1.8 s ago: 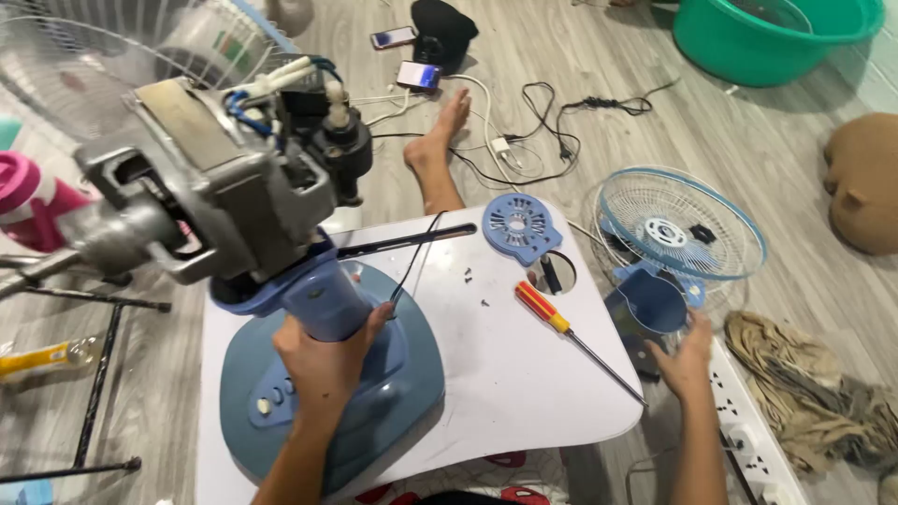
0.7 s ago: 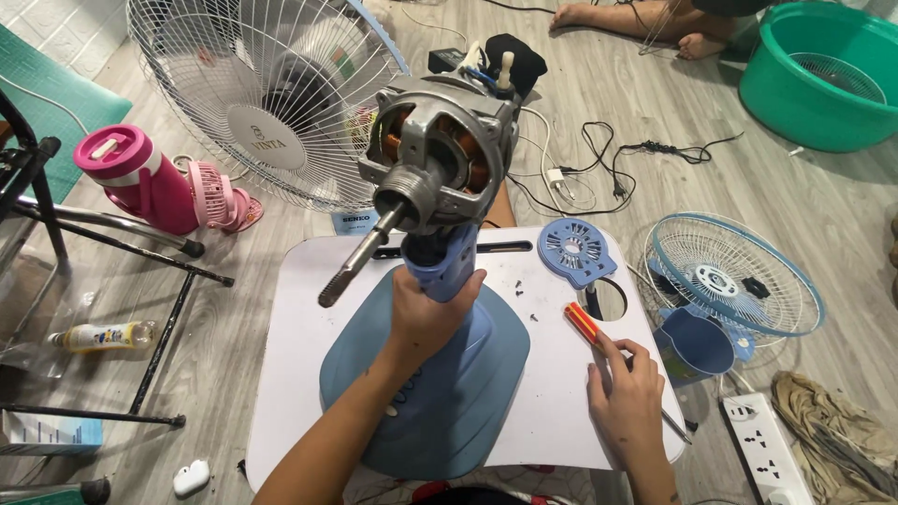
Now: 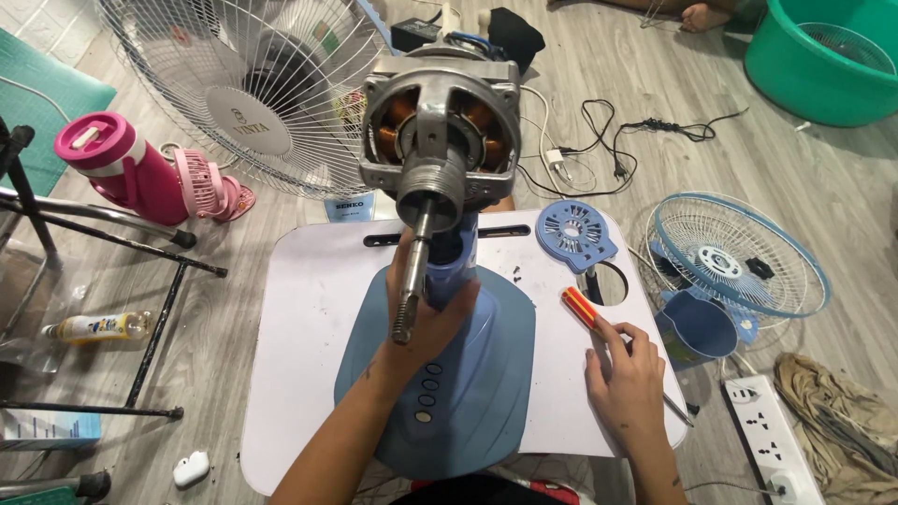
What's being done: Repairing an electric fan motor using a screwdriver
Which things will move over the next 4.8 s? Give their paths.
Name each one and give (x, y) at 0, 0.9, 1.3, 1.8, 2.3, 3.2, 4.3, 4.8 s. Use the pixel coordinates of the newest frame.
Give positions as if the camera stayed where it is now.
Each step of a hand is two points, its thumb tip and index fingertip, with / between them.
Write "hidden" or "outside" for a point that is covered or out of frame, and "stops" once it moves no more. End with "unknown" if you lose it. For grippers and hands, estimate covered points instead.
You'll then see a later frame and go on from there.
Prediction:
blue table fan body with exposed motor: (442, 252) (410, 244) (401, 241) (398, 242) (399, 259) (333, 259) (362, 270) (351, 276)
red and yellow screwdriver: (612, 338) (612, 338) (612, 338) (612, 338) (612, 338) (612, 338) (697, 343) (622, 381)
left hand: (475, 284)/(440, 218) (442, 247)/(412, 199) (426, 248)/(394, 200) (425, 254)/(396, 215) (445, 271)/(395, 236) (380, 275)/(347, 228) (350, 301)/(384, 288) (382, 299)/(371, 262)
right hand: (589, 356)/(598, 318) (593, 361)/(600, 322) (592, 359)/(599, 321) (593, 357)/(600, 320) (588, 340)/(600, 299) (551, 320)/(537, 291) (698, 348)/(770, 257) (632, 414)/(755, 429)

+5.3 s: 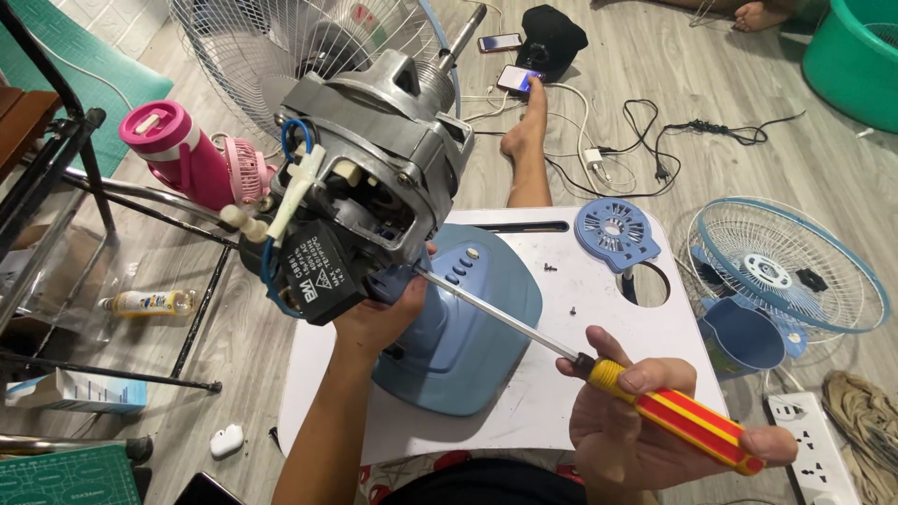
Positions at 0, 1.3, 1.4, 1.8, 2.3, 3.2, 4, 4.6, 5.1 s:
red and yellow screwdriver: (592, 370) (593, 344) (594, 340) (584, 378) (592, 359) (595, 356) (606, 346) (621, 339) (610, 330)
left hand: (422, 281)/(398, 236) (427, 278)/(401, 236) (427, 276)/(403, 236) (431, 277)/(410, 240) (425, 279)/(413, 245) (423, 277)/(372, 236) (422, 272)/(412, 242) (422, 277)/(420, 245) (424, 282)/(417, 254)
right hand: (787, 449)/(632, 374) (611, 378)/(595, 350) (624, 377)/(608, 317) (606, 405)/(548, 338) (623, 397)/(558, 350) (620, 401)/(567, 319) (631, 357)/(581, 327) (677, 395)/(749, 355) (712, 382)/(782, 337)

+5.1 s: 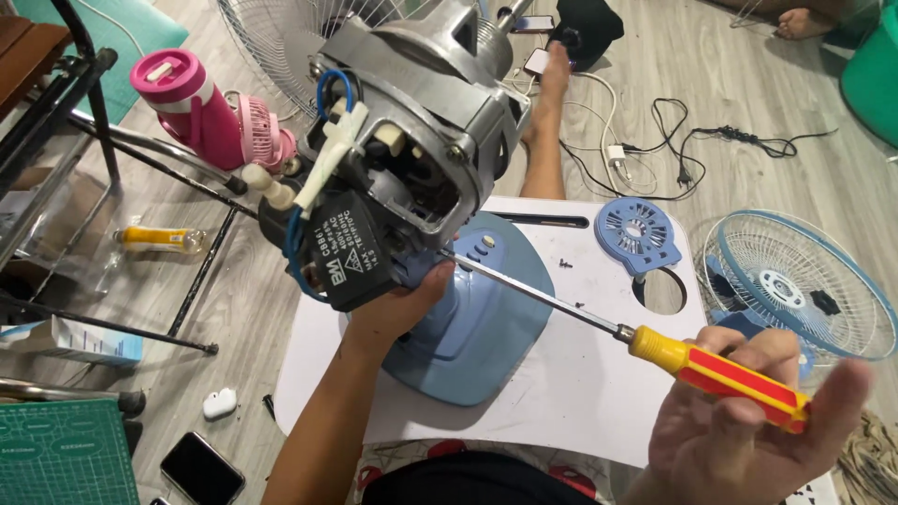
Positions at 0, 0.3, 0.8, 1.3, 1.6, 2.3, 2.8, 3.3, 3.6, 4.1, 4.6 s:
left hand: (446, 270)/(441, 240) (448, 271)/(436, 244) (450, 269)/(417, 234) (448, 272)/(435, 241) (447, 273)/(435, 245) (451, 272)/(433, 242) (449, 271)/(421, 234) (450, 272)/(429, 238) (450, 271)/(430, 239) (450, 272)/(431, 245) (449, 273)/(418, 235)
right hand: (753, 408)/(841, 369) (727, 380)/(864, 378) (753, 421)/(874, 391) (731, 410)/(841, 399) (746, 404)/(847, 392) (783, 415)/(858, 368) (748, 380)/(863, 358) (750, 407)/(864, 381) (759, 406)/(883, 390) (742, 392)/(888, 375) (735, 426)/(870, 432)

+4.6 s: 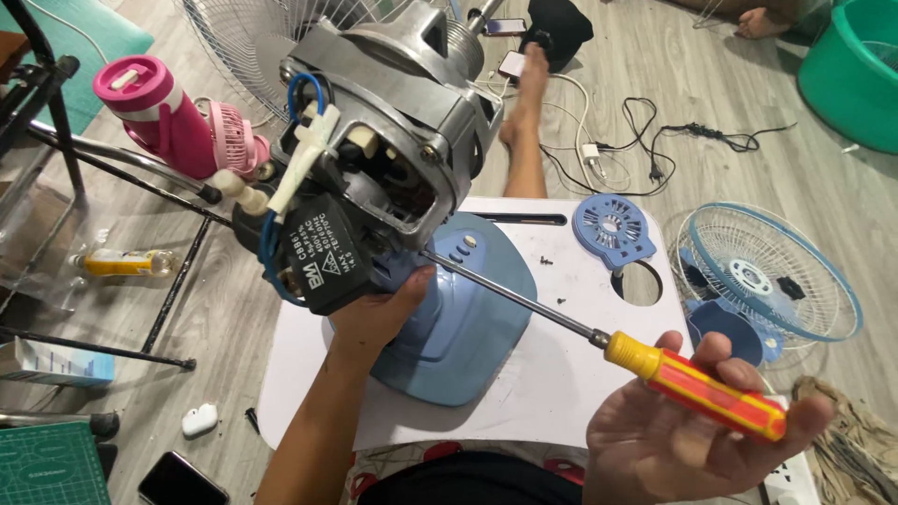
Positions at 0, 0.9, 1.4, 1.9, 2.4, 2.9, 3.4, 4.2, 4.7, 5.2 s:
blue table fan body with exposed motor: (390, 241) (388, 239) (395, 240) (395, 239) (398, 241) (409, 245) (398, 235) stops
red and yellow screwdriver: (609, 344) (595, 353) (602, 365) (603, 365) (599, 370) (604, 368) (590, 369) (594, 375) (603, 364) (594, 360)
left hand: (425, 274)/(394, 238) (371, 281)/(367, 274) (343, 293)/(336, 281) (325, 292)/(314, 275) (342, 268)/(327, 238) (326, 281)/(306, 234) (431, 367)/(433, 368) (509, 313)/(514, 302) (519, 313)/(516, 300) (510, 315)/(511, 303)
right hand: (699, 410)/(817, 409) (710, 433)/(820, 423) (700, 461)/(812, 455) (700, 435)/(823, 421) (697, 443)/(834, 454) (691, 465)/(822, 457) (711, 493)/(817, 471) (686, 480)/(788, 489) (774, 449)/(782, 426) (725, 447)/(791, 420)

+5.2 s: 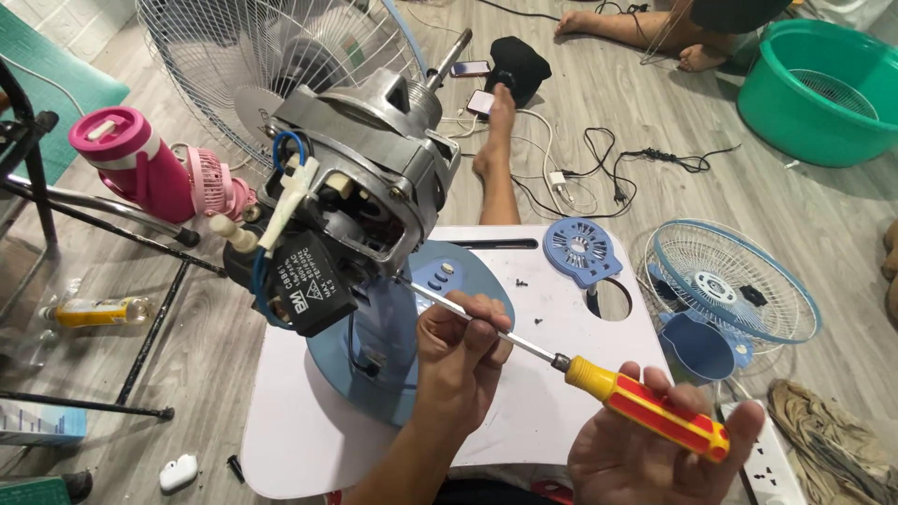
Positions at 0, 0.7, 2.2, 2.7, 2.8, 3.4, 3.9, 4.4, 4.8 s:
left hand: (486, 330)/(487, 318) (493, 329)/(488, 315) (482, 325)/(489, 296) (476, 323)/(484, 297) (478, 326)/(484, 301) (473, 327)/(475, 315) (490, 327)/(489, 317) stops
right hand: (701, 444)/(757, 413) (692, 465)/(738, 438) (671, 445)/(769, 415) (694, 462)/(765, 420) (672, 449)/(764, 418) (742, 484)/(739, 435) (672, 461)/(777, 433) (678, 456)/(779, 427) (710, 456)/(774, 431)

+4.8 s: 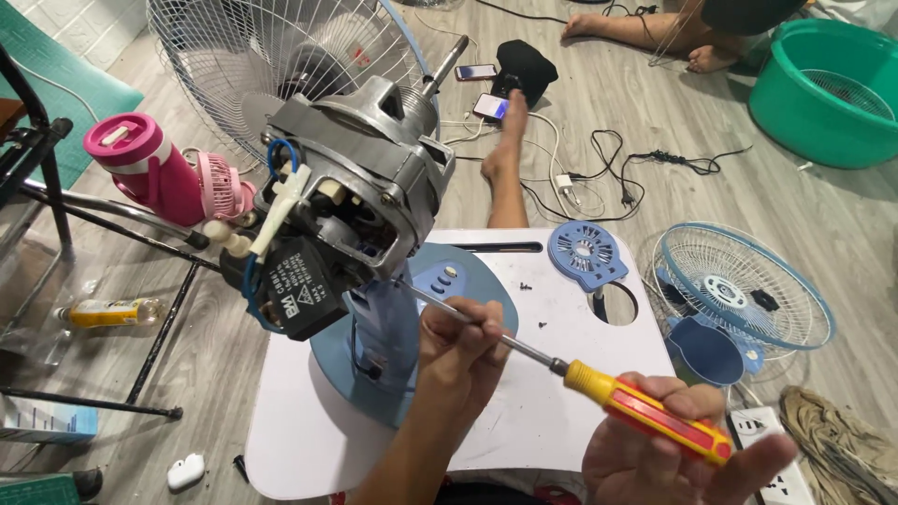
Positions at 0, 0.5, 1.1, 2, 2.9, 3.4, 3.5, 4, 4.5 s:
left hand: (476, 331)/(482, 316) (490, 336)/(489, 320) (468, 315)/(470, 310) (469, 323)/(467, 305) (485, 332)/(478, 322) (483, 325)/(472, 317) (480, 324)/(472, 317) (479, 330)/(480, 308) (480, 332)/(486, 312)
right hand: (703, 458)/(766, 433) (707, 467)/(782, 449) (679, 442)/(764, 376) (714, 453)/(772, 422) (674, 432)/(755, 406) (721, 411)/(711, 390) (666, 441)/(752, 400) (655, 427)/(760, 405) (688, 471)/(771, 443)

